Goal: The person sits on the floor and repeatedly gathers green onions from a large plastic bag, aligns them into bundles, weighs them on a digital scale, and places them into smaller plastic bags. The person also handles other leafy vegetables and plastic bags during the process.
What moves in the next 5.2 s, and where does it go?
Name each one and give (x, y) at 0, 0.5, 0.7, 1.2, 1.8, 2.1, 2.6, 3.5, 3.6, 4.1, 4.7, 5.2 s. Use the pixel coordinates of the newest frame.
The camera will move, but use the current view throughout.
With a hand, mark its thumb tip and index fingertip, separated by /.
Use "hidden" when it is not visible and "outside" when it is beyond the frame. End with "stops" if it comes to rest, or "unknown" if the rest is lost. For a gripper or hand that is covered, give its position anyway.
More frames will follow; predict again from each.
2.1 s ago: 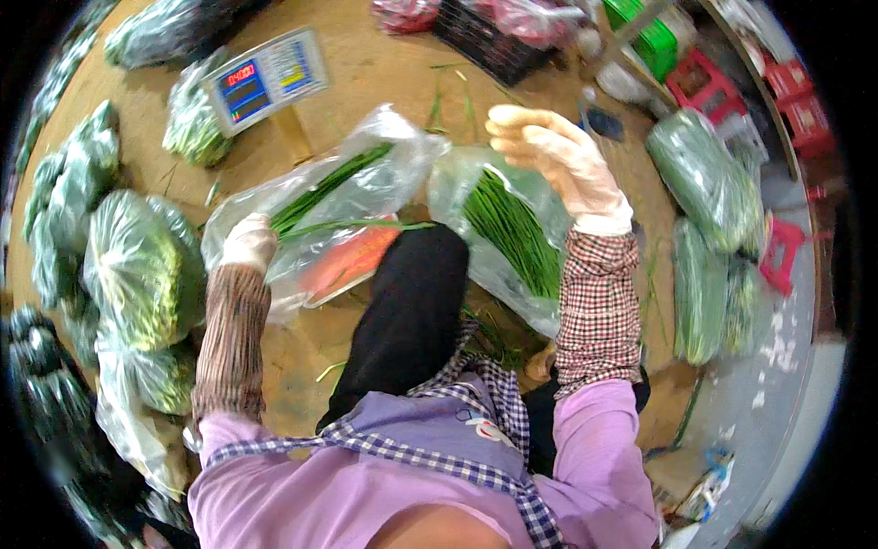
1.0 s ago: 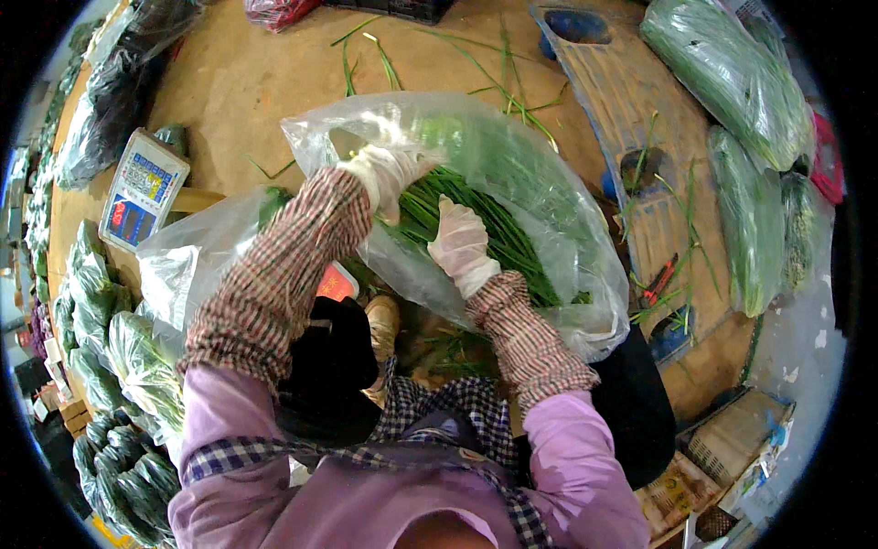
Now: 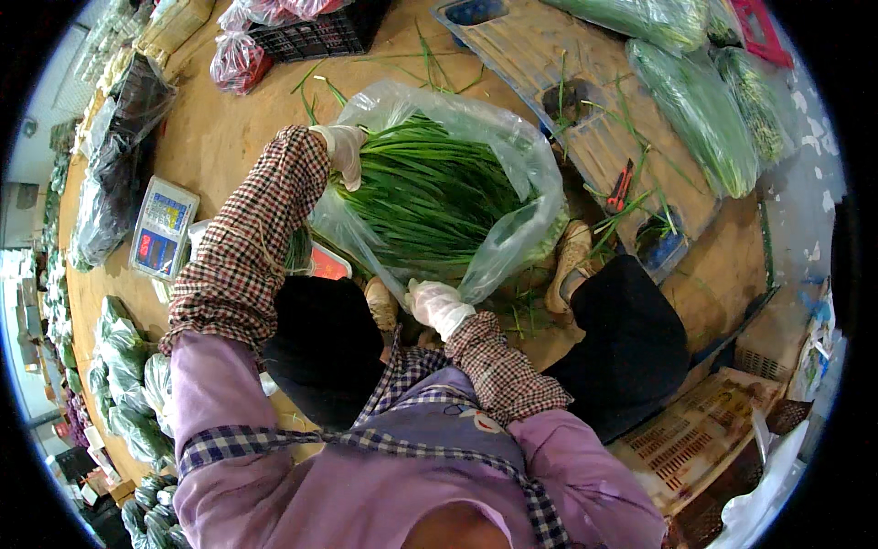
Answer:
large clear plastic bag of green onions: (436, 192) (443, 190) (442, 197) (422, 189) (422, 189) (422, 189) (422, 189) (422, 189) (422, 189) (422, 189) (427, 196) (379, 272)
small clear plastic bag: (203, 240) (203, 240) (203, 240) (203, 240) (203, 240) (203, 240) (203, 240) (239, 308) (231, 316) (228, 290) stops
thick bunch of green onions: (418, 162) (436, 172) (443, 154) (416, 22) (318, 82) (287, 63) (388, 54) (255, 291) (223, 317) (237, 305) stops
left hand: (347, 182)/(361, 160) (360, 201)/(368, 175) (352, 189)/(362, 158) (309, 125)/(300, 84) (222, 167)/(215, 129) (265, 128)/(251, 136) (246, 141)/(250, 90) (230, 377)/(218, 367) (220, 387)/(208, 374) (320, 282)/(266, 224) (266, 209)/(265, 206) (289, 214)/(289, 201)
right hand: (414, 292)/(421, 290) (376, 209)/(361, 206) (387, 216)/(378, 207) (446, 236)/(443, 246) (587, 166)/(586, 161) (666, 165)/(654, 164) (303, 206)/(313, 156) (192, 182)/(192, 182) (178, 172)/(174, 170) (266, 146)/(270, 152) (364, 237)/(357, 227) (264, 181)/(240, 166)

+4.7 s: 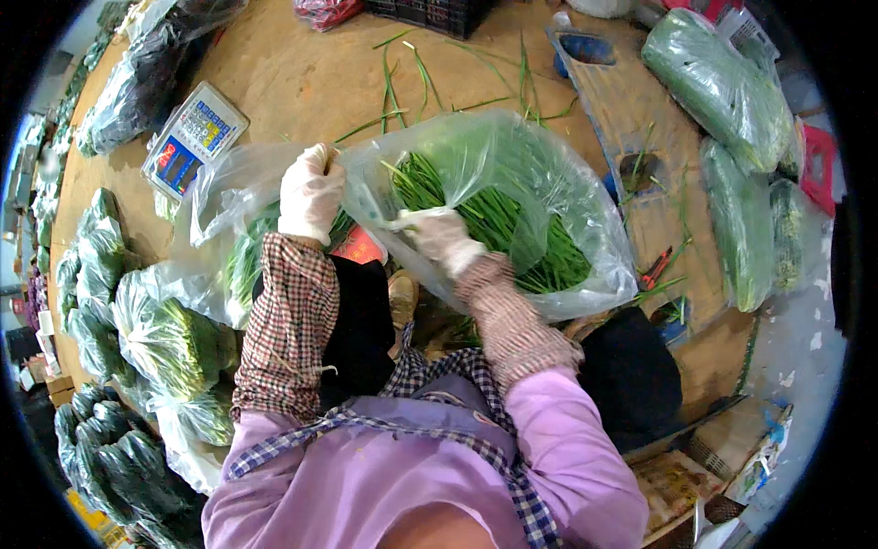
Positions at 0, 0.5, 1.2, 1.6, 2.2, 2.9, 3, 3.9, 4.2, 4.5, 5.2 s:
large clear plastic bag of green onions: (494, 213) (500, 307) (500, 307) (500, 307) (500, 307) (500, 307) (502, 236) (507, 208) (369, 269) (196, 353) (203, 353)
small clear plastic bag: (240, 233) (240, 233) (275, 259) (302, 237) (210, 367) (297, 414) stops
thick bunch of green onions: (254, 254) (254, 254) (254, 254) (271, 254) (187, 402) (291, 425) stops
few green onion stalks: hidden (676, 178) (77, 93) (298, 227) hidden hidden hidden hidden hidden hidden hidden
left hand: (333, 167)/(331, 164) (404, 201)/(400, 183) (112, 166)/(101, 122) (269, 285)/(264, 272) (115, 418)/(113, 418) (205, 378)/(203, 366) (272, 332)/(268, 302) (322, 20)/(367, 35) unknown
right hand: (411, 227)/(405, 214) (416, 160)/(394, 128) (254, 167)/(241, 164) (314, 181)/(300, 181) (168, 439)/(155, 411) (418, 299)/(437, 281) (560, 235)/(587, 227) (613, 260)/(611, 257) (644, 153)/(637, 154) (456, 83)/(450, 83) (373, 130)/(391, 121)

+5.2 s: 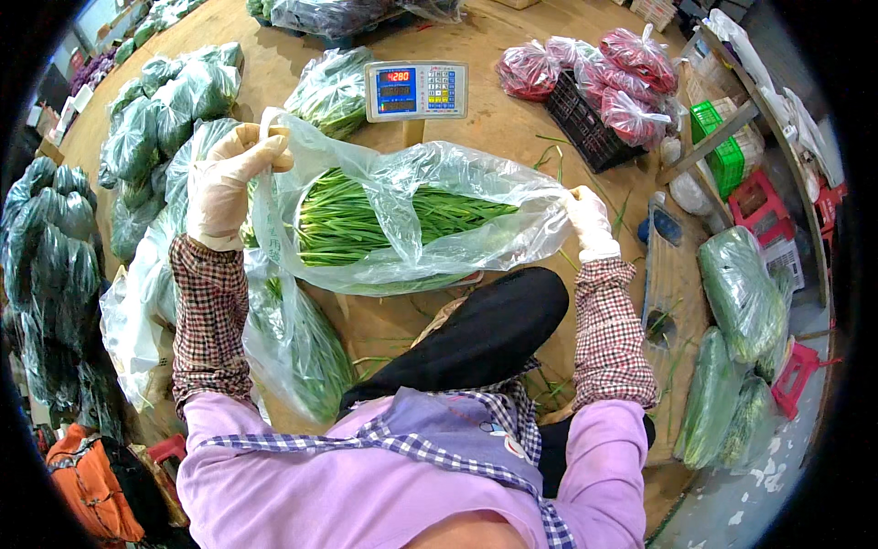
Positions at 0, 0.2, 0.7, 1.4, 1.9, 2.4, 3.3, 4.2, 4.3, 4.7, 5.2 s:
large clear plastic bag of green onions: (401, 217) (405, 216) (428, 218) (416, 209) (427, 216) (439, 215) (428, 215) (458, 197) (458, 199) (461, 212) (461, 212)
left hand: (276, 139)/(279, 136) (290, 131)/(300, 132) (266, 147)/(301, 133) (321, 106)/(325, 103) (445, 216)/(444, 212) (431, 215)/(431, 206) (471, 201)/(468, 188) (412, 171)/(398, 173) (407, 166)/(391, 169) (413, 272)/(406, 244) (405, 272)/(395, 262)
right hand: (563, 195)/(569, 198) (561, 204)/(567, 211) (622, 166)/(610, 177) (515, 245)/(525, 228) (521, 209)/(517, 210) (512, 213)/(507, 215) (503, 215)/(500, 215) (536, 183)/(580, 157) (536, 183)/(579, 158) (546, 184)/(576, 169) (559, 188)/(561, 177)

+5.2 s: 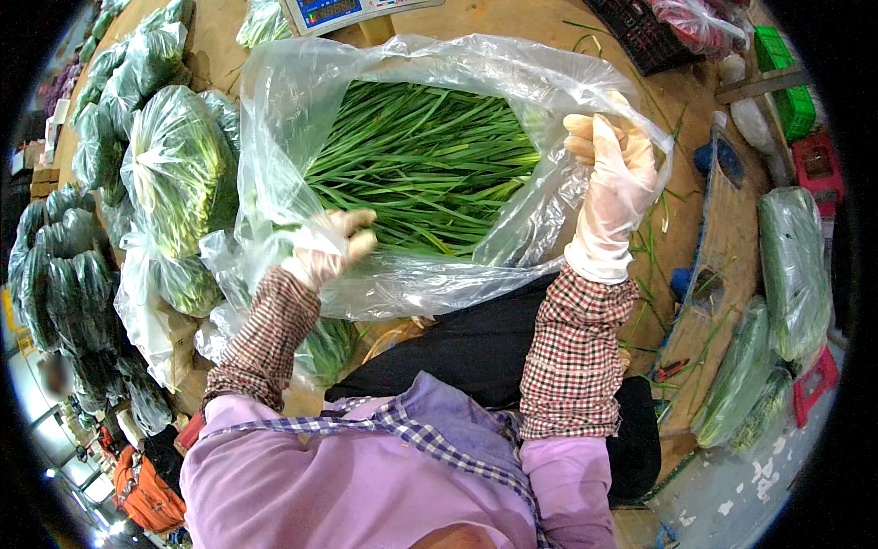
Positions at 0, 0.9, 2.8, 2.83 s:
large clear plastic bag of green onions: (425, 172) (418, 177) (337, 197) (340, 196)
left hand: (377, 238)/(369, 218) (360, 255)/(355, 217) (301, 191)/(298, 157) (299, 186)/(297, 153)
right hand: (602, 120)/(606, 100) (551, 129)/(565, 110) (418, 175)/(437, 178) (416, 179)/(433, 184)

